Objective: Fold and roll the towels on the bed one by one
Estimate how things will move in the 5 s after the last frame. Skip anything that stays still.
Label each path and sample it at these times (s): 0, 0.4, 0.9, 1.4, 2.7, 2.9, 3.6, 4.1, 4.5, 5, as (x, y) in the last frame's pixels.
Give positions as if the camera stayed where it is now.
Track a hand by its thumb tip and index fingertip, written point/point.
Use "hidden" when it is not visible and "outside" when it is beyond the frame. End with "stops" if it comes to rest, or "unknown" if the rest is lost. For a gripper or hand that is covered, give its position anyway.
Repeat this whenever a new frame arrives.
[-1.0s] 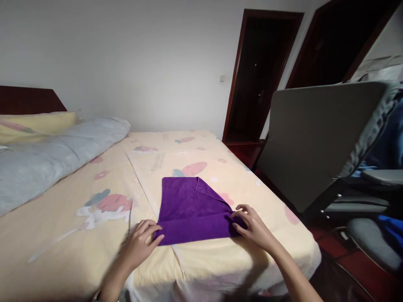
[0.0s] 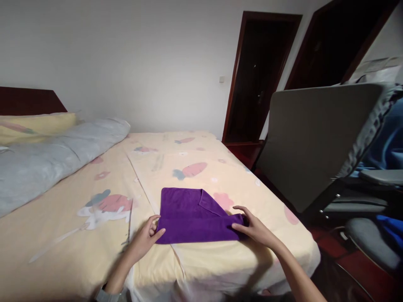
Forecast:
purple towel: (195, 218) (196, 220) (193, 220) (196, 218) (194, 216) (193, 215) (196, 207) (198, 227) (196, 225) (195, 206)
right hand: (234, 222)/(233, 209) (240, 228)/(234, 218) (228, 214)/(220, 213) (218, 195)/(214, 193) (238, 232)/(226, 221) (235, 224)/(227, 219) (231, 202)/(231, 204) (237, 219)/(238, 218) (239, 240)/(222, 222) (226, 199)/(227, 194)

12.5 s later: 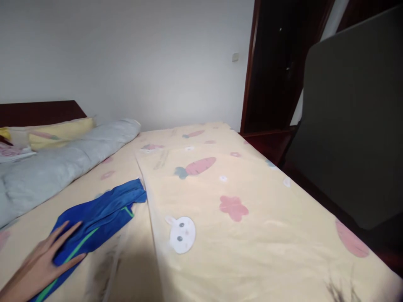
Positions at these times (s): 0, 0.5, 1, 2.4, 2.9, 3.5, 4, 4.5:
plain blue towel: hidden hidden (193, 225) (169, 287) outside outside (106, 15) (183, 203)
blue cloth with green trim: hidden (84, 223) (78, 233) stops

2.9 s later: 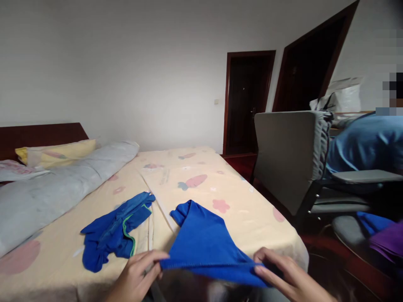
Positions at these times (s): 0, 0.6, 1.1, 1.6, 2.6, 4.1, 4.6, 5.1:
plain blue towel: (205, 245) (201, 222) (196, 140) (195, 201) (196, 206) stops
left hand: (158, 267)/(168, 262) (162, 155)/(158, 165) (156, 125)/(159, 127) (174, 229)/(175, 232) (172, 234)/(172, 232) (169, 244)/(172, 245) (176, 244)/(180, 242) (171, 245)/(176, 244)
right hand: (255, 270)/(257, 271) (236, 152)/(238, 157) (240, 128)/(237, 127) (224, 220)/(224, 226) (225, 224)/(232, 232) (229, 233)/(232, 235) (223, 234)/(220, 231) (229, 233)/(223, 233)

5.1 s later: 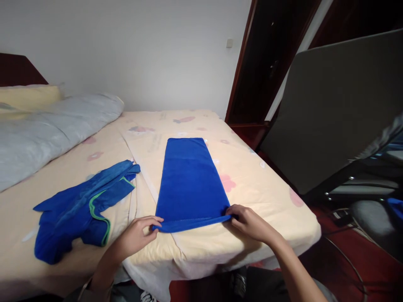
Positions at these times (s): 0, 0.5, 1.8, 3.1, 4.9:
plain blue towel: (190, 185) (189, 179) (188, 184) (189, 176) (191, 185)
left hand: (156, 230)/(163, 229) (160, 210)/(160, 202) (167, 223)/(175, 218) (158, 205)/(158, 199) unknown
right hand: (233, 219)/(224, 218) (228, 203)/(225, 195) (222, 211)/(216, 205) (230, 197)/(227, 194) (233, 208)/(234, 207)

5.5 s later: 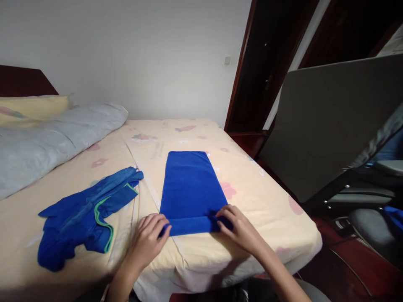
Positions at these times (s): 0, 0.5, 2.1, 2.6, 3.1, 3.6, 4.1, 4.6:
plain blue towel: (191, 193) (192, 193) (192, 183) (193, 189) stops
left hand: (168, 227)/(169, 225) (162, 235)/(172, 230) (165, 205)/(160, 209) (162, 210)/(157, 216) unknown
right hand: (222, 222)/(216, 219) (234, 228)/(221, 221) (227, 200)/(228, 203) (233, 205)/(233, 210) (235, 212)/(233, 217) (213, 219)/(207, 213) (230, 223)/(218, 215) (234, 219)/(221, 212)

